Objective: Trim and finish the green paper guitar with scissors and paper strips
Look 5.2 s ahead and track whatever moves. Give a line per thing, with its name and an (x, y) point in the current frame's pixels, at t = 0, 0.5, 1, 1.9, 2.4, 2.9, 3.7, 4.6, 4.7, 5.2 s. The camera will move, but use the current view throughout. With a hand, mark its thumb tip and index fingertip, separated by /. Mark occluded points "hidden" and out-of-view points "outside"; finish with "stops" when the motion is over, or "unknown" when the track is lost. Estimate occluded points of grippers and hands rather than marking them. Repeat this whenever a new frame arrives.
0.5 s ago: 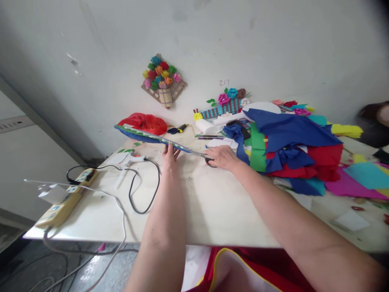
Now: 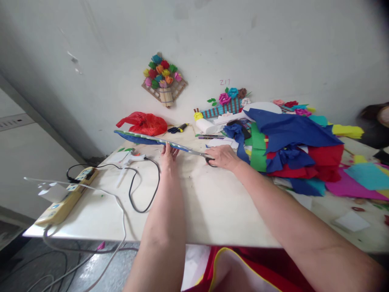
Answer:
right hand: (208, 161)/(207, 156) (207, 162)/(208, 156) (207, 161)/(207, 156) (208, 160)/(205, 154) (208, 160)/(203, 152) (205, 161)/(203, 156) (202, 164)/(203, 157) stops

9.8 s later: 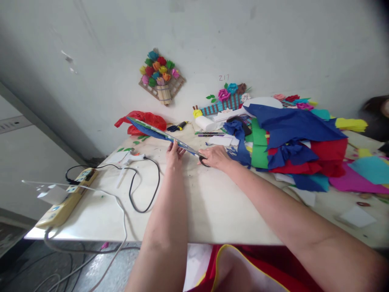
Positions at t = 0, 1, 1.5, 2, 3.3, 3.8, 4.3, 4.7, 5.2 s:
left hand: (176, 140)/(176, 142) (171, 139)/(177, 142) (174, 140)/(180, 143) (174, 140)/(180, 144) (178, 140)/(183, 145) (178, 140)/(183, 144) (179, 141)/(184, 144) (178, 141)/(183, 144) (174, 140)/(181, 144)

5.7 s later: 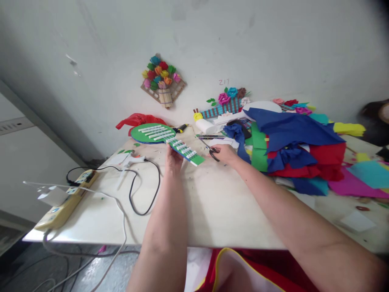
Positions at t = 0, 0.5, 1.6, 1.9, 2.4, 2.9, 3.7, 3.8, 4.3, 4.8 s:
green paper guitar: (167, 140) (174, 138) (183, 138) (184, 138) (186, 137) (188, 137) (180, 135) (182, 135) (186, 136) (186, 138)
black-handled scissors: (210, 149) (220, 151) stops
left hand: (168, 143)/(176, 142) (172, 143)/(182, 141) (181, 142)/(187, 141) (182, 143)/(192, 144) (183, 143)/(193, 144) (182, 143)/(195, 144) (178, 142)/(188, 143) (179, 142)/(188, 143) (183, 143)/(194, 142) (180, 142)/(193, 142)
right hand: (207, 155)/(209, 150) (218, 156)/(223, 153) (198, 157)/(198, 160) (199, 156)/(198, 159) (198, 155)/(198, 158) (198, 157)/(197, 160) (201, 157)/(195, 159) (201, 158)/(196, 159) (198, 163)/(195, 161) (198, 164)/(196, 163)

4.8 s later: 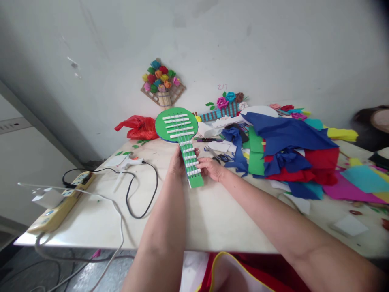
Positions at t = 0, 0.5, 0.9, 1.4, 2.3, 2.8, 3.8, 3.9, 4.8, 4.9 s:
green paper guitar: (184, 141) (185, 142) (187, 141) (192, 137) (199, 136) (198, 136) (198, 134) (198, 134) (190, 140) (190, 140)
left hand: (179, 145)/(192, 145) (181, 145)/(192, 145) (184, 146)/(193, 145) (189, 148)/(200, 148) (195, 152)/(202, 149) (197, 155)/(202, 152) (195, 153)/(201, 154) (192, 152)/(200, 152) (186, 151)/(190, 148) (188, 152)/(192, 149)
right hand: (196, 167)/(194, 166) (197, 166)/(195, 165) (197, 165)/(196, 164) (199, 162)/(197, 160) (201, 158)/(198, 156) (203, 159)/(198, 155) (203, 159)/(199, 156) (203, 159)/(199, 156) (201, 165)/(197, 163) (200, 165)/(197, 163)

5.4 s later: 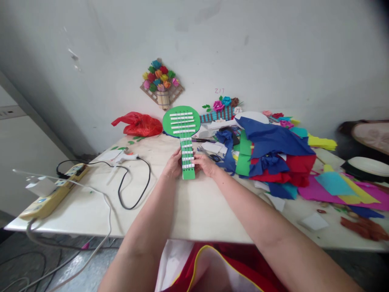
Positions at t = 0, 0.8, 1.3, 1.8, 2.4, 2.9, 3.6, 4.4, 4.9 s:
green paper guitar: (185, 138) (186, 138) (190, 141) (192, 141) (192, 142) (193, 142) (193, 143) (193, 142) (199, 142)
left hand: (185, 151)/(186, 145) (182, 152)/(187, 146) (185, 152)/(189, 147) (187, 152)/(190, 146) (188, 152)/(190, 146) (188, 152)/(190, 146) (187, 152)/(190, 147) (186, 153)/(191, 147) (189, 155)/(194, 148)
right hand: (191, 162)/(188, 161) (197, 153)/(195, 155) (195, 152)/(194, 153) (197, 152)/(196, 153) (198, 153)/(196, 154) (213, 143)/(211, 144) (218, 141)/(217, 144) (201, 148)/(202, 150) (208, 144)/(205, 147)

